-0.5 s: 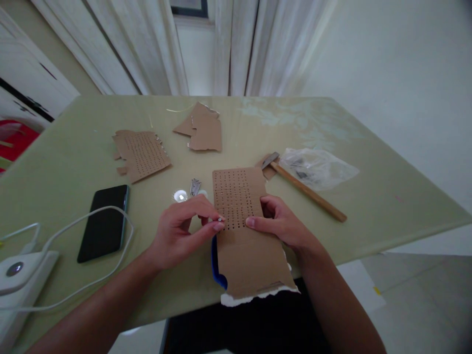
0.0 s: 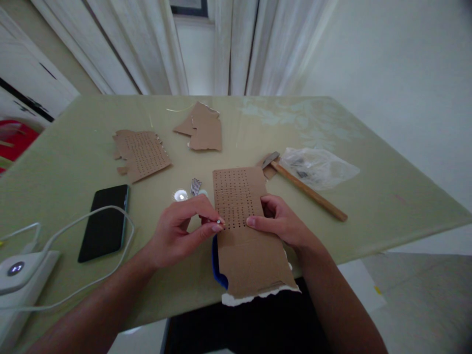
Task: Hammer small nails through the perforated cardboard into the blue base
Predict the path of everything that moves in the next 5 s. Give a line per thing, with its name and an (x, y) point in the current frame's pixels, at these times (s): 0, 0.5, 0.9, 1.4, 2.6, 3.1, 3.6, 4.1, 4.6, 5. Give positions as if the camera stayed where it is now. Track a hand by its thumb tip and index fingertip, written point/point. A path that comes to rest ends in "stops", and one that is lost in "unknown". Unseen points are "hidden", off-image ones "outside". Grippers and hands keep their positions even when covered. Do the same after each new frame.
small metal nail: (220, 222) (217, 225) (215, 228) (215, 231) (214, 230) (213, 229) (213, 230) (216, 232) (220, 229) (223, 222)
left hand: (223, 225)/(221, 226) (220, 226)/(223, 229) (219, 227)/(222, 233) (217, 229)/(223, 236) (217, 228)/(220, 234) (217, 228)/(221, 234) (218, 228)/(220, 234) (218, 229)/(223, 237) (222, 229)/(227, 234) (222, 228)/(229, 219)

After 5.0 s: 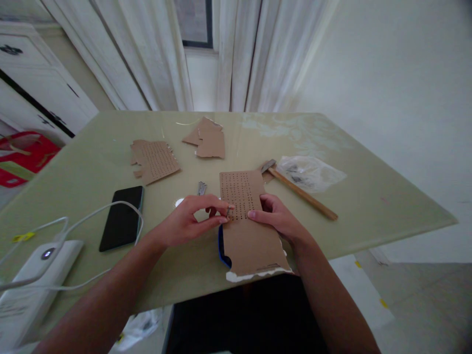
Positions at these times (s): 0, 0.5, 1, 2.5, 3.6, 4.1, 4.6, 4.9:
long perforated cardboard sheet: (248, 220) (248, 218) (247, 217) (248, 221) (244, 230) stops
wooden-handled hammer: (296, 189) (296, 189) (296, 189) (296, 189) (307, 185) (297, 218) (300, 227) (293, 235)
small metal nail: (227, 213) (226, 213) (226, 214) (226, 219) (229, 228) (228, 222) stops
left hand: (226, 219)/(232, 212) (226, 218)/(231, 208) (224, 218)/(228, 215) (224, 226)/(228, 226) (228, 231)/(228, 229) (228, 225)/(226, 225) stops
right hand: (246, 213)/(244, 205) (246, 215)/(242, 207) (247, 216)/(242, 207) (248, 221)/(242, 213) (293, 174)/(293, 176) (277, 214)/(290, 231) (273, 228)/(287, 239) (267, 233)/(281, 243)

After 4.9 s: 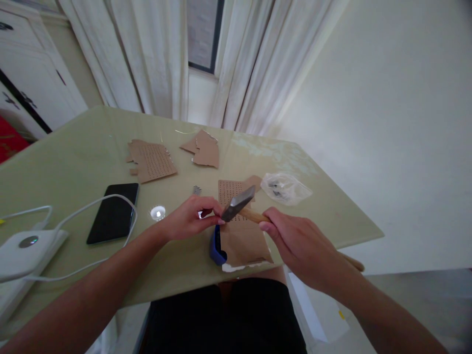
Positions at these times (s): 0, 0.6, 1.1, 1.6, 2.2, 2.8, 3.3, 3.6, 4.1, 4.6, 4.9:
long perforated cardboard sheet: (240, 221) (240, 221) (240, 221) (240, 221) (240, 221) (248, 224) (228, 201) (235, 211) (238, 215) stops
blue base: (215, 247) (215, 247) (215, 247) (215, 247) (215, 247) (221, 246) (210, 222) (216, 222) (224, 211) stops
wooden-handled hammer: (277, 227) (281, 219) (273, 227) (267, 230) (289, 214) (307, 202) (296, 178) (288, 172) (295, 175) stops
left hand: (224, 219)/(222, 223) (225, 223)/(224, 223) (227, 230)/(226, 226) (227, 235)/(234, 201) (228, 216)/(227, 201) (234, 217)/(238, 217) (213, 196)/(217, 195) (220, 203)/(226, 199) (205, 184)/(206, 199) (195, 192)/(189, 196) (194, 193)/(190, 196)
right hand: (260, 224)/(268, 234) (265, 217)/(269, 227) (258, 223)/(265, 233) (254, 228)/(260, 237) (280, 209)/(278, 219) (308, 194)/(299, 202) (301, 170)/(289, 180) (291, 163)/(283, 175) (297, 169)/(288, 179) stops

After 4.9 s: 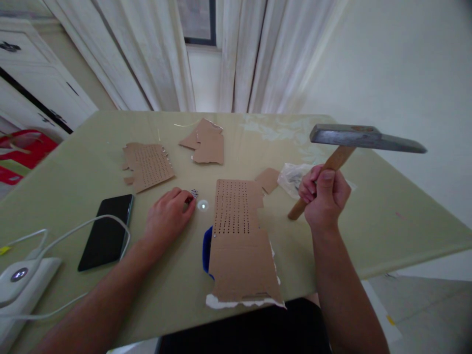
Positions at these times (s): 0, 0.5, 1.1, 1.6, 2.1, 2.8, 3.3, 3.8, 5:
wooden-handled hammer: (324, 172) (324, 172) (327, 173) (327, 172) (327, 171) (327, 171) (326, 171) (325, 171) (302, 247)
small metal nail: hidden hidden (197, 195) (215, 223) (217, 225) (218, 226) (218, 226) (217, 227) (221, 232)
left hand: (193, 200)/(191, 203) (186, 196)/(185, 197) (194, 195)/(199, 192) (214, 223)/(216, 225) (217, 226)/(222, 228) (218, 226)/(222, 229) (218, 228)/(223, 230) (218, 228)/(221, 232) (220, 231)/(224, 236)
right hand: (325, 169)/(313, 183) (326, 170)/(314, 184) (330, 168)/(317, 183) (329, 168)/(316, 184) (329, 167)/(316, 183) (328, 168)/(316, 183) (328, 168)/(316, 183) (326, 169)/(314, 184) (267, 244)/(297, 267)

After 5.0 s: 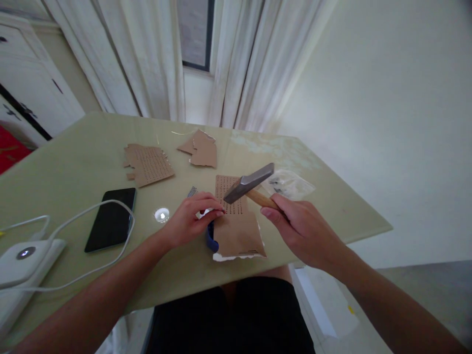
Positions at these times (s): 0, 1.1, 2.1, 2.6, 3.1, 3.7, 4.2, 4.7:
wooden-handled hammer: (279, 208) (277, 212) outside outside outside outside (464, 297) (433, 287)
left hand: (221, 211)/(224, 215) (218, 205)/(223, 209) (226, 210)/(223, 208) (228, 211)/(221, 197) outside/(366, 331) outside/(337, 302) unknown

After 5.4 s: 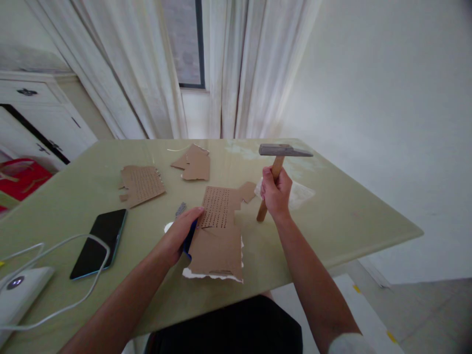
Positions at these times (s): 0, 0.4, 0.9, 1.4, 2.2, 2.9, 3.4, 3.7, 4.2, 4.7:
long perforated cardboard sheet: (218, 229) (223, 225) (225, 221) (226, 219) (227, 218) stops
blue base: (189, 240) (197, 247) (200, 241) stops
wooden-handled hammer: (272, 180) (278, 178) (286, 180) (283, 182) stops
small metal nail: (206, 230) (206, 230) (206, 230) (206, 230) (206, 230) (218, 219) (221, 219) stops
left hand: (208, 209)/(210, 215) (215, 205)/(214, 209) (213, 200)/(212, 203) (213, 204)/(216, 204) (211, 205)/(204, 194) (209, 207)/(218, 209) (216, 213)/(218, 214) stops
right hand: (265, 168)/(267, 177) (271, 166)/(272, 176) (285, 166)/(285, 178) (283, 166)/(284, 178) stops

